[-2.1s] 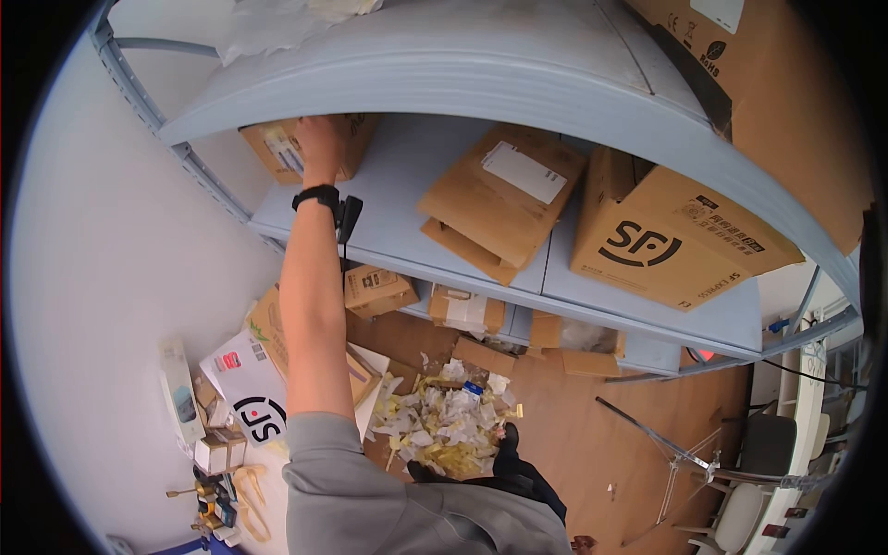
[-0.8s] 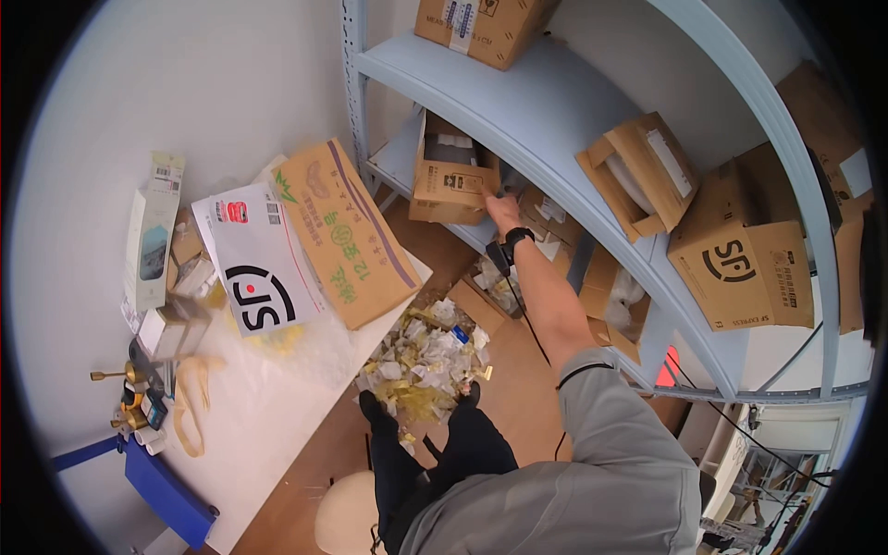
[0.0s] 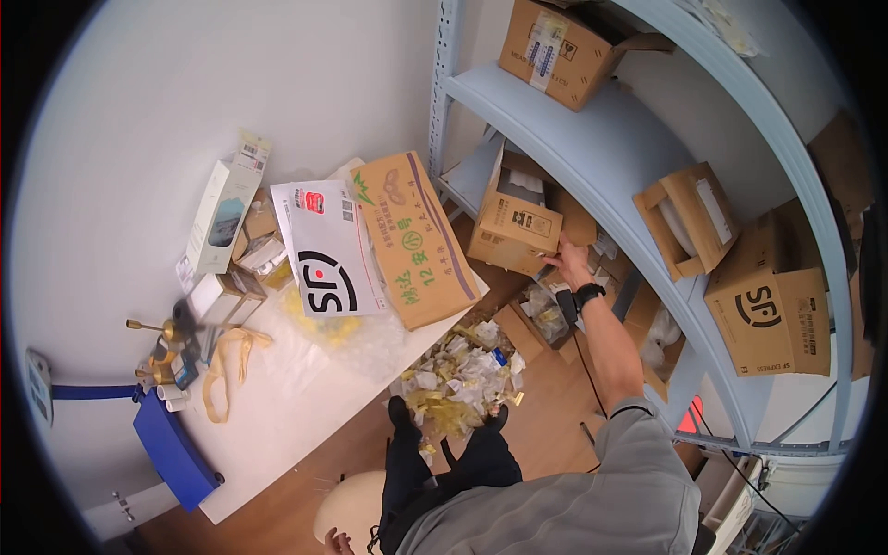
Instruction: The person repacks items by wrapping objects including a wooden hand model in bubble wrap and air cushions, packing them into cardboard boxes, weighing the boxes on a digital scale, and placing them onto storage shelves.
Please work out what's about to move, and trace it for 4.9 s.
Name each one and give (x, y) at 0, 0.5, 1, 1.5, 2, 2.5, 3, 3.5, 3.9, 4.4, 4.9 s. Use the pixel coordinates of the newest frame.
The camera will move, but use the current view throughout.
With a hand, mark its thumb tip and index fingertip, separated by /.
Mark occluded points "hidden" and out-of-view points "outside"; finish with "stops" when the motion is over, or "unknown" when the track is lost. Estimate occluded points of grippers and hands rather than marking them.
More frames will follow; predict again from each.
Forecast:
large open cardboard box: (524, 215) (551, 277) (523, 395) (282, 436) (235, 460) (232, 465) (247, 465) (246, 463) (245, 460) (238, 457) (239, 453)
gold satin ribbon: (230, 368) (230, 368) (230, 368) (230, 368) (230, 368) (230, 368) (230, 368) (226, 362) (235, 364) (247, 352) (242, 350)
left hand: (341, 536)/(335, 528) (347, 514)/(341, 506) (383, 553)/(382, 548) (236, 458)/(260, 439) (240, 513)/(246, 495) (240, 514)/(246, 497) (241, 516)/(252, 500) (239, 516)/(256, 503) (244, 512)/(261, 502) (236, 511)/(252, 501) (238, 507)/(256, 500)
right hand: (559, 231)/(556, 232) (595, 311)/(588, 307) (592, 410)/(591, 394) (342, 415)/(344, 395) (232, 414)/(240, 407) (223, 413)/(229, 406) (231, 380)/(209, 364) (220, 374)/(221, 372) (262, 363)/(262, 364) (257, 355)/(264, 317) (254, 345)/(252, 337)

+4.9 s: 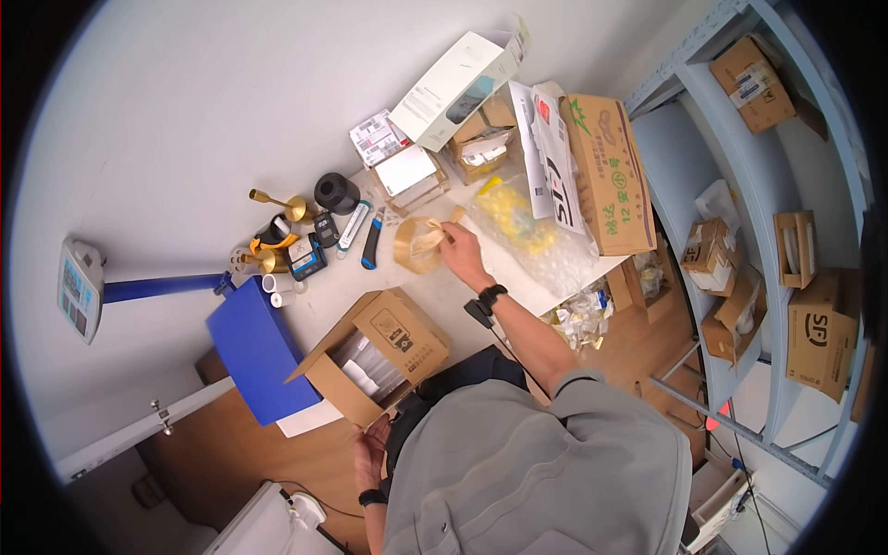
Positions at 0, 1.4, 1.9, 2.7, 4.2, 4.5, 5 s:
large open cardboard box: (372, 359) (374, 351) (369, 350) (354, 334) (334, 349) stops
gold satin ribbon: (422, 241) (472, 286) (458, 313) (410, 301) hidden hidden (388, 321)
left hand: (352, 423)/(374, 414) (352, 386)/(327, 372) (337, 373)/(309, 360) (323, 363)/(299, 355) (322, 416)/(304, 413) (303, 403)/(295, 393) (347, 396)/(325, 351)
right hand: (443, 238)/(440, 229) (502, 287)/(487, 281) (484, 303)/(472, 286) (406, 301)/(409, 299) (410, 316)/(414, 300) (422, 302)/(422, 280) (411, 315)/(412, 296)

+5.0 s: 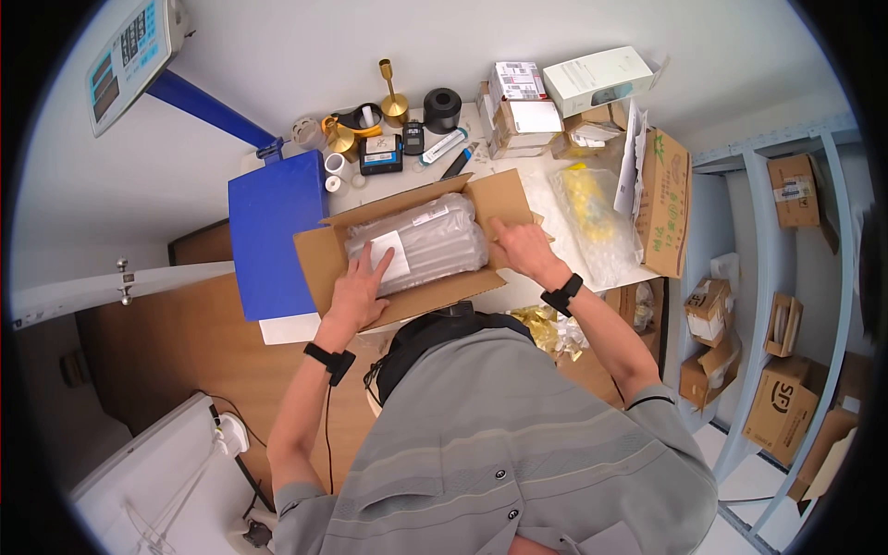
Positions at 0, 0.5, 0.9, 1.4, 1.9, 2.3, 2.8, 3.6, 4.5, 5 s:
gold satin ribbon: (537, 222) (537, 222) (537, 222) (537, 222) (537, 222) (537, 222) hidden hidden (602, 201) (628, 213)
clear air column cushion: (416, 243) (411, 243) (409, 246) (410, 233) (406, 237) (398, 224) (577, 220) (538, 217) stops
left hand: (385, 306)/(386, 248) (381, 287)/(391, 230) (377, 277)/(390, 227) (376, 277)/(381, 219) (377, 285)/(336, 235) (364, 281)/(303, 243) (387, 326)/(379, 296) (361, 332)/(361, 304) (413, 351)/(405, 327) (407, 354)/(398, 331)
right hand: (493, 242)/(500, 226) (474, 258)/(456, 210) (470, 262)/(447, 211) (466, 236)/(455, 214) (460, 223)/(453, 200) (486, 218)/(479, 192) (612, 280)/(616, 264) (546, 285)/(564, 263) (575, 223)/(572, 215) (602, 182)/(612, 173)

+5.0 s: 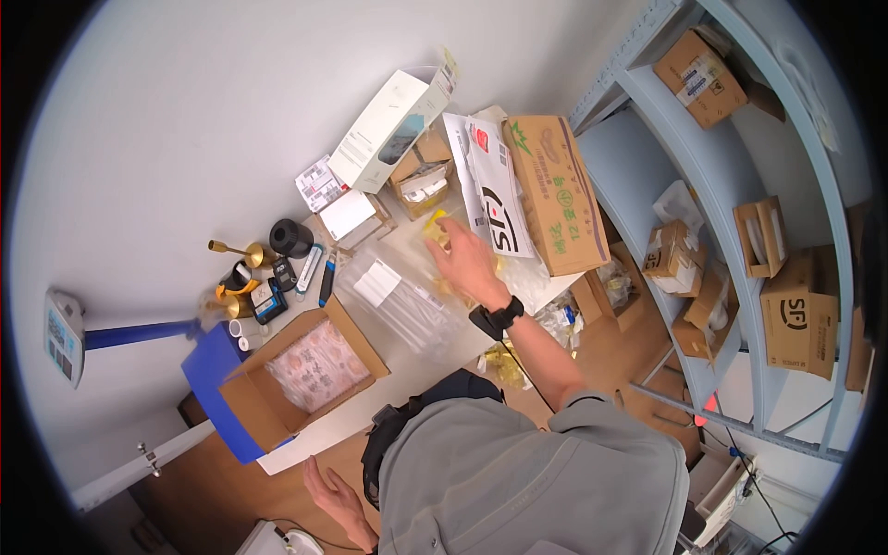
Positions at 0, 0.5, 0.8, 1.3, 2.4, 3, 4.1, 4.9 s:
tall white product box: (390, 129) (385, 128) (472, 103) (572, 177) (575, 169) stops
white SF mailer envelope: (488, 186) (488, 186) (488, 186) (488, 186) (514, 164) (512, 174) stops
bubble-wrapped wooden hand model: hidden hidden hidden hidden (460, 146) (460, 141) (483, 132) (464, 193)
left hand: (325, 473)/(310, 459) (332, 484)/(318, 475) (327, 482)/(312, 475) (324, 466)/(309, 455) (335, 470)/(322, 460) (322, 465)/(309, 454) (323, 476)/(309, 464) (335, 412)/(307, 380)
right hand: (430, 245)/(441, 223) (398, 101)/(412, 105) (516, 106)/(515, 104) (594, 190)/(581, 197) (544, 191)/(546, 165) (454, 177)/(482, 143) (498, 142)/(500, 139) (479, 228)/(497, 193)

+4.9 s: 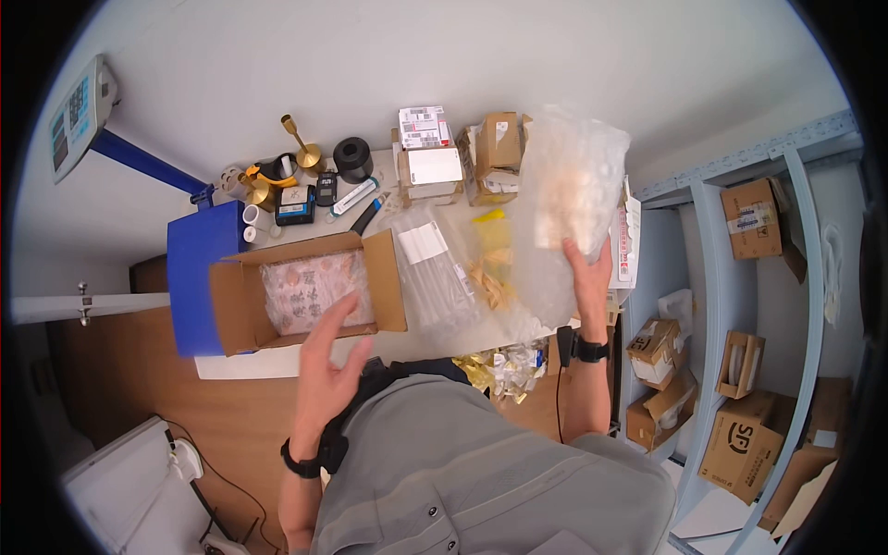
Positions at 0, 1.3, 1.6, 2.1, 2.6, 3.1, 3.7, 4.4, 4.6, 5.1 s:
bubble-wrapped wooden hand model: (569, 208) (409, 277) (380, 290) (372, 286) (378, 269) (415, 152) (420, 147) (454, 137) stops
small cardboard box with white wrapped item: (501, 143) (501, 143) (501, 143) (501, 143) (501, 143) (501, 143) (512, 150) (522, 150) (537, 148) (569, 187)
left hand: (369, 344)/(354, 297) (367, 291)/(387, 277) (334, 307)/(362, 288) (317, 311)/(345, 294) (335, 300)/(358, 275) (408, 151)/(406, 144) (419, 141)/(395, 134) (465, 158)/(429, 108) (528, 189)/(510, 125) (514, 193)/(498, 172)
right hand: (566, 242)/(585, 222) (468, 262)/(450, 254) (435, 264)/(421, 255) (413, 265)/(411, 249) (407, 290)/(408, 245) (476, 163)/(500, 141) (551, 171)/(551, 168) (555, 178)/(550, 178) (571, 181)/(563, 178) (608, 239)/(601, 230)

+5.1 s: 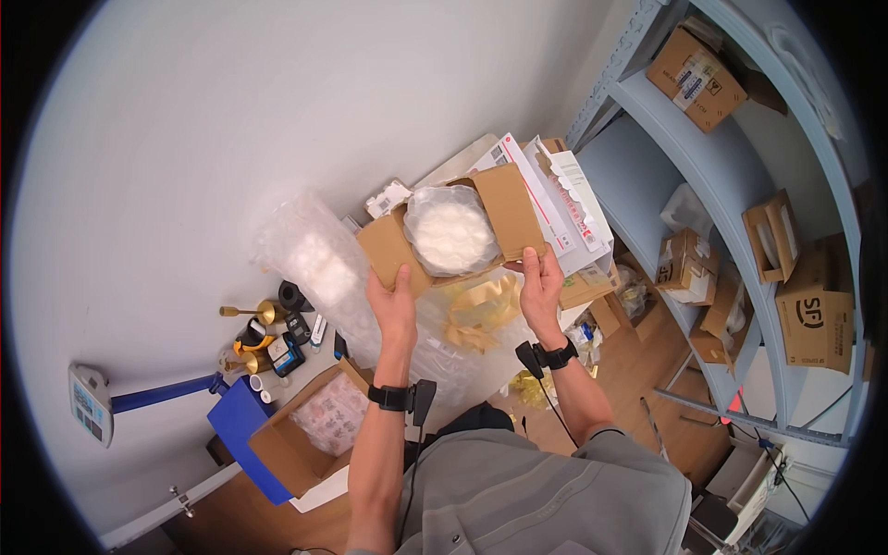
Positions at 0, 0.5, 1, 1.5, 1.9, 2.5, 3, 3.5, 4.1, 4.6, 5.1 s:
bubble-wrapped wooden hand model: (322, 271) (322, 271) (322, 271) (322, 271) (322, 271) (322, 271) (322, 271) (328, 276) (319, 291) stops
small cardboard box with white wrapped item: (451, 230) (448, 275) (473, 191) (439, 180) (431, 180) stops
small cardboard box with torn white top: (390, 201) (390, 201) (390, 201) (390, 201) (381, 221) (398, 204) (393, 221) stops
small carton with plain white top: (362, 264) (362, 264) (362, 264) (362, 264) (362, 264) (362, 264) (362, 264) (364, 268) (365, 272) (366, 292) (375, 283)
left hand: (412, 266)/(391, 253) (448, 282)/(401, 269) (409, 324)/(368, 297) (394, 331)/(357, 304) (389, 330)/(357, 302) (380, 331)/(353, 308) (372, 329)/(349, 312) (334, 296)/(306, 299) (301, 312)/(316, 303) (292, 308)/(314, 296) (296, 305)/(319, 294)
right hand: (529, 248)/(519, 240) (518, 316)/(516, 308) (539, 204)/(527, 203) (475, 176)/(473, 177) (405, 267)/(420, 230) (423, 256)/(442, 215) (402, 268)/(413, 231) (381, 290)/(376, 252) (377, 289)/(374, 243) (377, 313)/(378, 270) (382, 309)/(396, 270)

